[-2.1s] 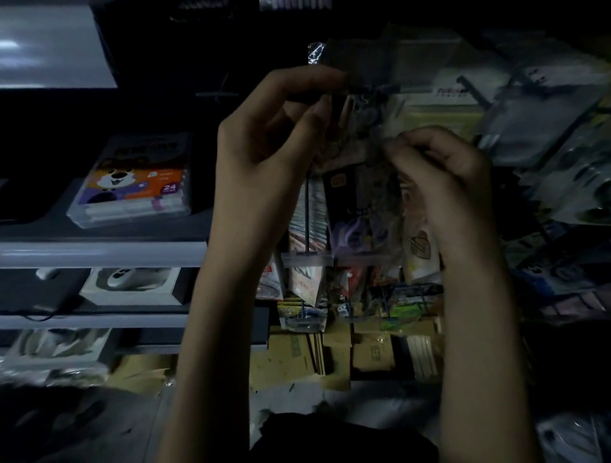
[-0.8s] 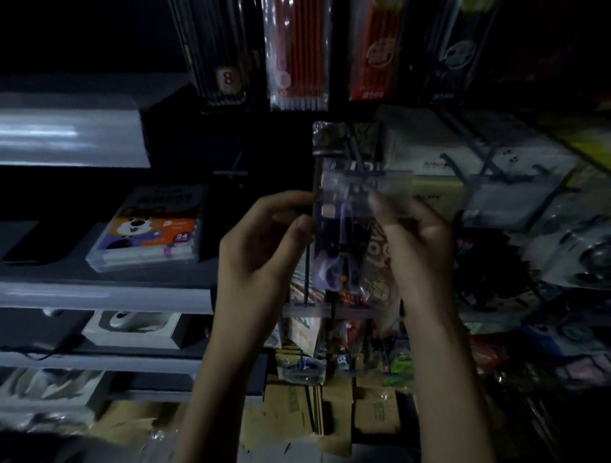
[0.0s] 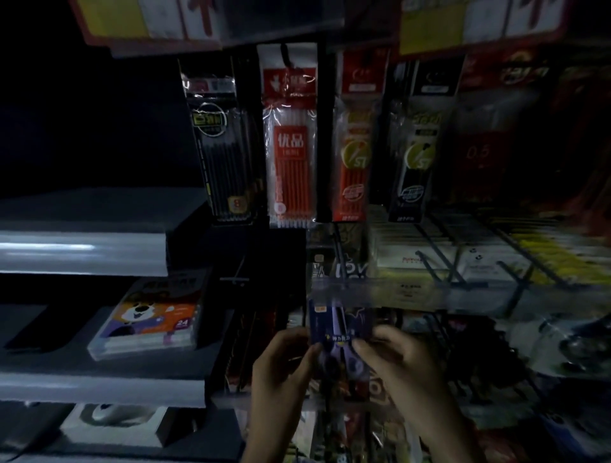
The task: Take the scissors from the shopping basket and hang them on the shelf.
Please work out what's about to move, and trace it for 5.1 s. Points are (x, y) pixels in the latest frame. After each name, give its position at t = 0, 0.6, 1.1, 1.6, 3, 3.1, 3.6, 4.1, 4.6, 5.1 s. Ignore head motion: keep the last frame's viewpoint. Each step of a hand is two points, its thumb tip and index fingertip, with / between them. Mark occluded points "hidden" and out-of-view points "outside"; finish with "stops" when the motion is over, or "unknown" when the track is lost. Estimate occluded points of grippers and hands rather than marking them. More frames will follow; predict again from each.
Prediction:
purple scissors pack: (340, 323) (346, 321) (333, 293) (335, 290) (330, 301) stops
pink scissors pack: (380, 387) (375, 393) (355, 375) (356, 369) (362, 363) (370, 370) (386, 405) (337, 390) (362, 400) (355, 400)
left hand: (317, 347)/(317, 338) (319, 343)/(313, 347) (311, 315)/(310, 310) (317, 325)/(315, 304) (309, 333)/(303, 316) (310, 346)/(319, 341) (393, 461)/(379, 416) (297, 368)/(315, 363) (310, 320)/(311, 306) (308, 287)/(323, 279)
right hand: (353, 337)/(354, 337) (354, 341)/(362, 353) (348, 313)/(356, 322) (337, 322)/(345, 326) (377, 310)/(371, 319) (386, 320)/(377, 328) (384, 334)/(368, 337) (367, 343)/(358, 337) (382, 354)/(374, 354) (373, 333)/(366, 334)

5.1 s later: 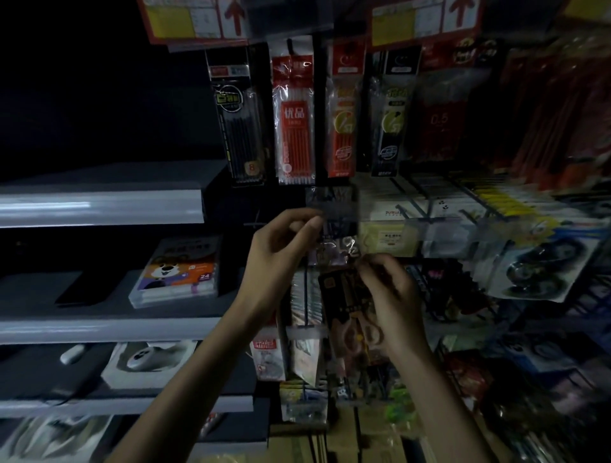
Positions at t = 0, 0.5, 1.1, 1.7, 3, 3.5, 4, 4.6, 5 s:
pink scissors pack: (349, 307) (343, 275) (337, 274) (333, 268) (329, 246) (330, 239) (330, 237) stops
left hand: (313, 221)/(324, 216) (313, 223)/(323, 217) (314, 227)/(322, 216) (312, 282)/(304, 259) (310, 273)/(310, 272) (312, 268)/(313, 261) (314, 281)/(318, 267) (311, 280)/(311, 264) (312, 280)/(314, 261)
right hand: (362, 260)/(356, 262) (357, 231)/(353, 234) (351, 230)/(347, 239) (351, 236)/(351, 240) (334, 261)/(345, 267) (337, 256)/(343, 258) (339, 262)/(344, 259) (339, 271)/(343, 263) (341, 275)/(344, 259)

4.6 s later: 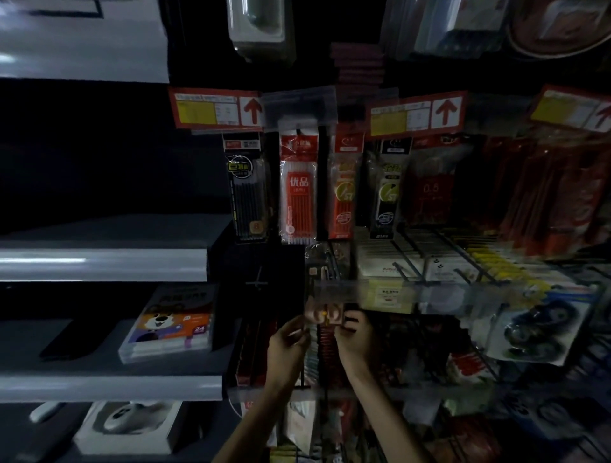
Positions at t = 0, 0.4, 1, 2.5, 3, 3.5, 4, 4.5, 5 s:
left hand: (308, 335)/(309, 318) (309, 335)/(312, 315) (311, 341)/(305, 317) outside unknown
right hand: (337, 325)/(341, 317) (339, 329)/(342, 312) (341, 337)/(352, 314) outside unknown

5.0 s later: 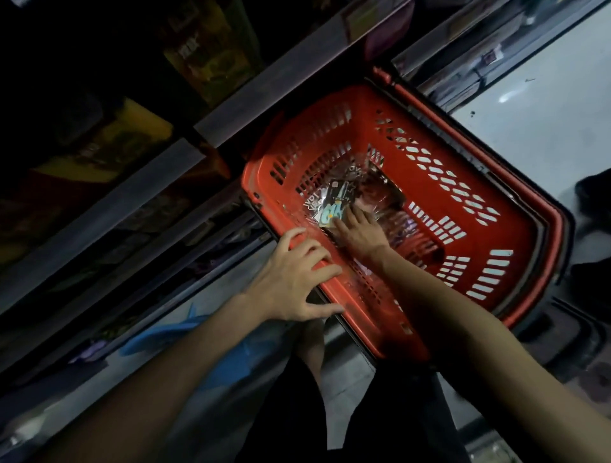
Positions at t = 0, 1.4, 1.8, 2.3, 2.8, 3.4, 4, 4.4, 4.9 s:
teal scissors pack: (333, 202) (364, 202) (314, 193) (325, 203) (323, 203) (311, 192) (300, 196) (313, 216) (340, 240)
pink scissors pack: (372, 196) (372, 196) (372, 196) (368, 193) (360, 202) (368, 197) (332, 202) (356, 213) (412, 259)
left hand: (343, 303)/(336, 268) (330, 196)/(321, 188) (325, 201)/(320, 194) (331, 207)/(317, 207) (331, 209)/(317, 210) (320, 203)/(300, 181) (326, 211)/(331, 210) (342, 221)/(347, 212) (332, 225)/(341, 237)
right hand: (339, 234)/(340, 218) (361, 228)/(361, 208) (406, 227)/(399, 174) (362, 223)/(362, 194) (374, 236)/(363, 220) (396, 227)/(394, 205) (362, 268)/(347, 224) (382, 197)/(389, 191) (427, 245)/(443, 228)

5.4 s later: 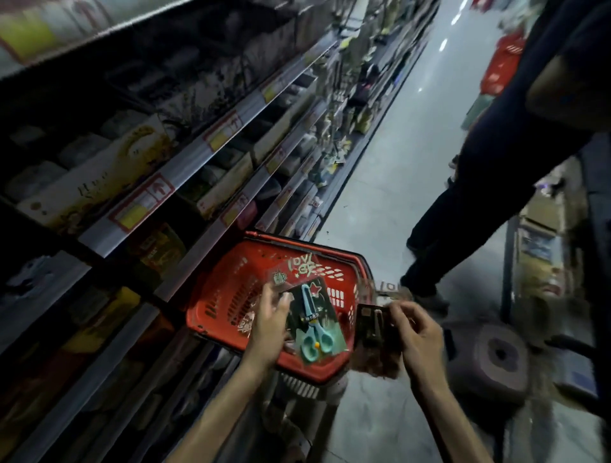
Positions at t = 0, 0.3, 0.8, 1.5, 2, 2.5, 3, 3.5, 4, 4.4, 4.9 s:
teal scissors pack: (311, 310) (399, 376) outside hidden hidden hidden hidden hidden hidden hidden hidden
pink scissors pack: (379, 331) (519, 447) outside hidden hidden hidden hidden hidden hidden hidden hidden
left hand: (288, 291)/(289, 282) (381, 350)/(393, 351) outside unknown
right hand: (391, 306)/(385, 309) (542, 415)/(542, 413) outside unknown

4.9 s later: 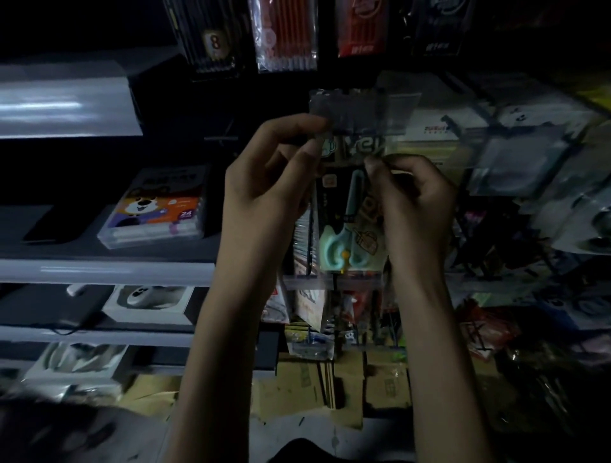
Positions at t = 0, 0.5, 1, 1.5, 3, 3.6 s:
teal scissors pack: (351, 205) (346, 205) (345, 202) (347, 205) (345, 181) (341, 169)
pink scissors pack: (374, 234) (368, 233) (376, 229) (387, 253) (368, 253) (358, 247)
clear plastic price tag holder: (370, 115) (362, 122) (355, 149) stops
left hand: (311, 146)/(327, 133) (304, 155)/(321, 139) (309, 202)/(314, 191) (319, 220)/(325, 222) (333, 213)/(323, 212) (316, 208)/(311, 191)
right hand: (377, 159)/(376, 167) (371, 160)/(369, 167) (371, 161)/(371, 177) (366, 201)/(369, 210) (357, 201)/(371, 213) (345, 197)/(354, 201)

